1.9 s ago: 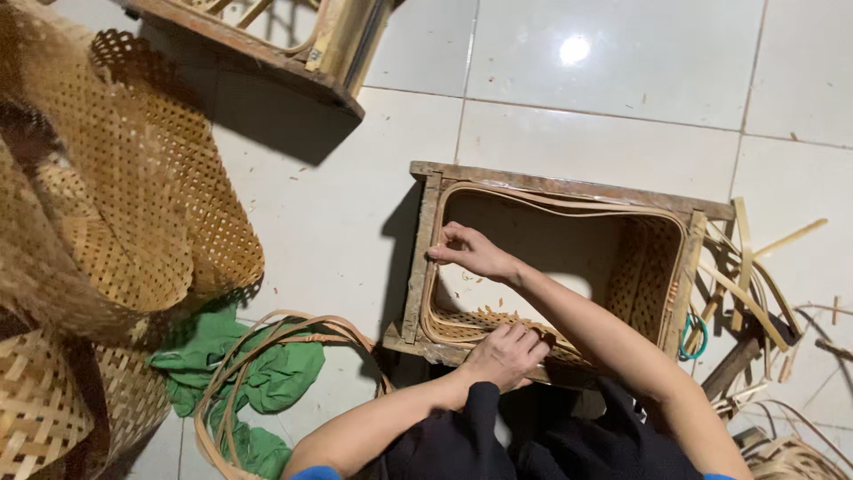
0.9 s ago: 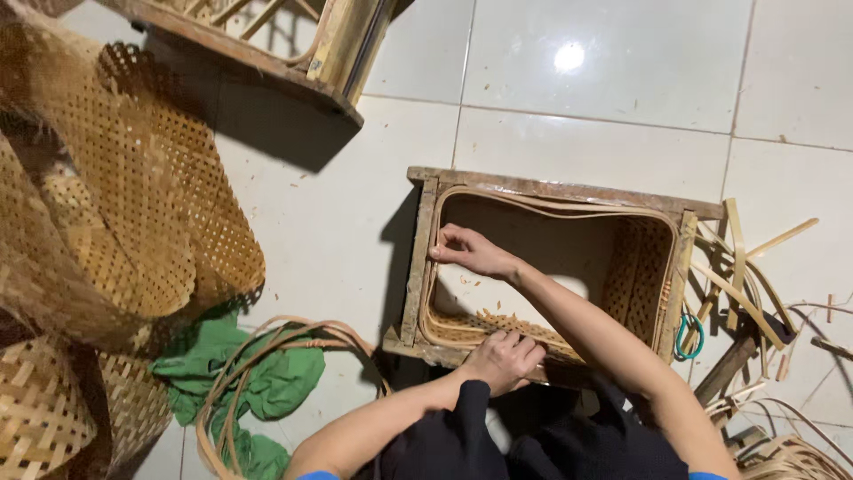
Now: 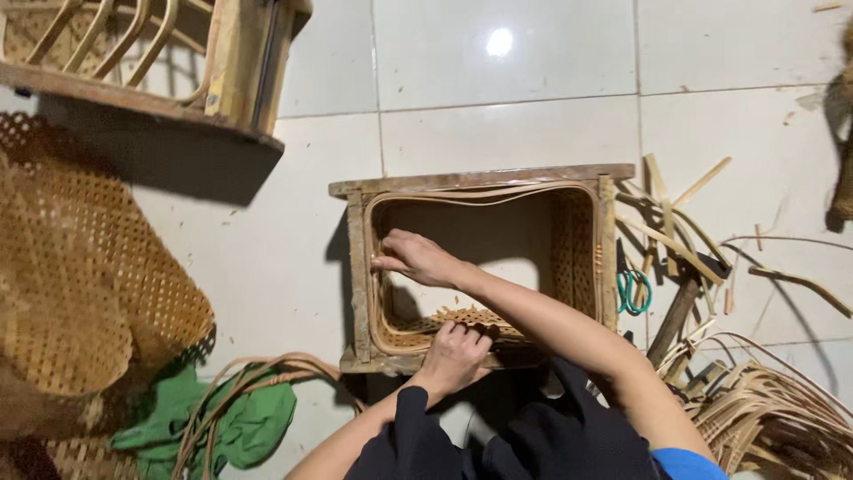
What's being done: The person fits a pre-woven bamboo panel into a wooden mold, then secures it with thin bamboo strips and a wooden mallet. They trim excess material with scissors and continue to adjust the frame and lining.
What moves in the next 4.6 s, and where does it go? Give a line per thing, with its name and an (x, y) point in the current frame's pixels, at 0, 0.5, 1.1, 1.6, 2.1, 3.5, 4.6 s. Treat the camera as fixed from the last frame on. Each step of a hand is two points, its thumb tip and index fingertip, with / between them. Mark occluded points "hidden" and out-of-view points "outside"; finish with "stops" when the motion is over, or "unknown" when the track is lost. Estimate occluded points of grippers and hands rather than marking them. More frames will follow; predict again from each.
wooden mold with woven bamboo lining: (482, 269) (466, 209) (448, 202) (450, 201) (448, 204) (430, 267) (425, 275)
left hand: (485, 370)/(477, 345) (472, 305)/(478, 260) (526, 300)/(522, 277) (518, 300)/(524, 273) (506, 293)/(518, 279) (526, 328)/(524, 315) (521, 358)/(526, 302)
right hand: (377, 265)/(389, 258) outside/(748, 473) outside outside outside/(798, 478) (544, 310)/(537, 299) (619, 315)/(625, 303)

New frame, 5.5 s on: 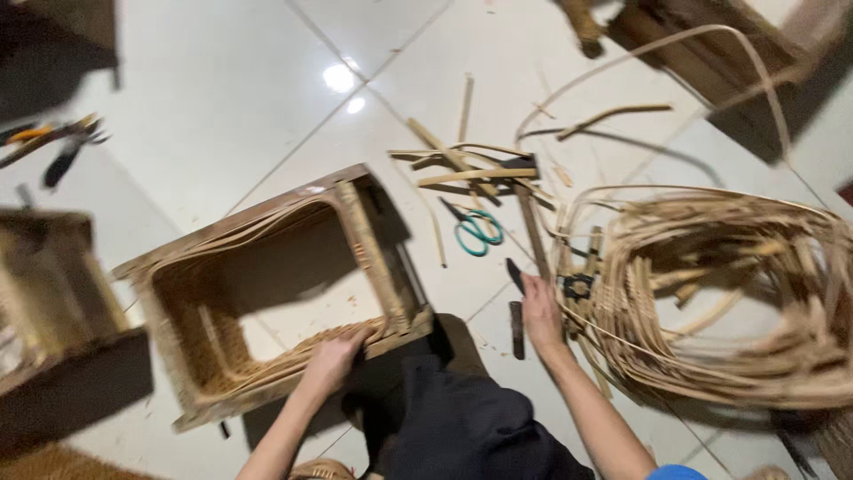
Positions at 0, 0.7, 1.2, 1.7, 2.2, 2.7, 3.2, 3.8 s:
wooden mold with woven bamboo lining: (273, 296) (325, 282) (324, 283) (324, 285) (323, 281) (327, 282) stops
knife with long wooden handle: (526, 296) (382, 296) (342, 290) (330, 249) (339, 313) (363, 326) (385, 332) (369, 307)
left hand: (349, 352)/(368, 326) (368, 193)/(377, 191) (396, 176)/(381, 180) (392, 179)/(379, 179) (406, 203)/(382, 189) (434, 233)/(408, 219) (450, 247)/(423, 228) (447, 288)/(440, 272)
right hand: (526, 292)/(524, 268) (463, 231)/(465, 219) (425, 213)/(436, 211) (426, 211)/(435, 220) (444, 251)/(456, 255) (461, 278)/(468, 266) (469, 281)/(466, 268) (481, 281)/(477, 269)

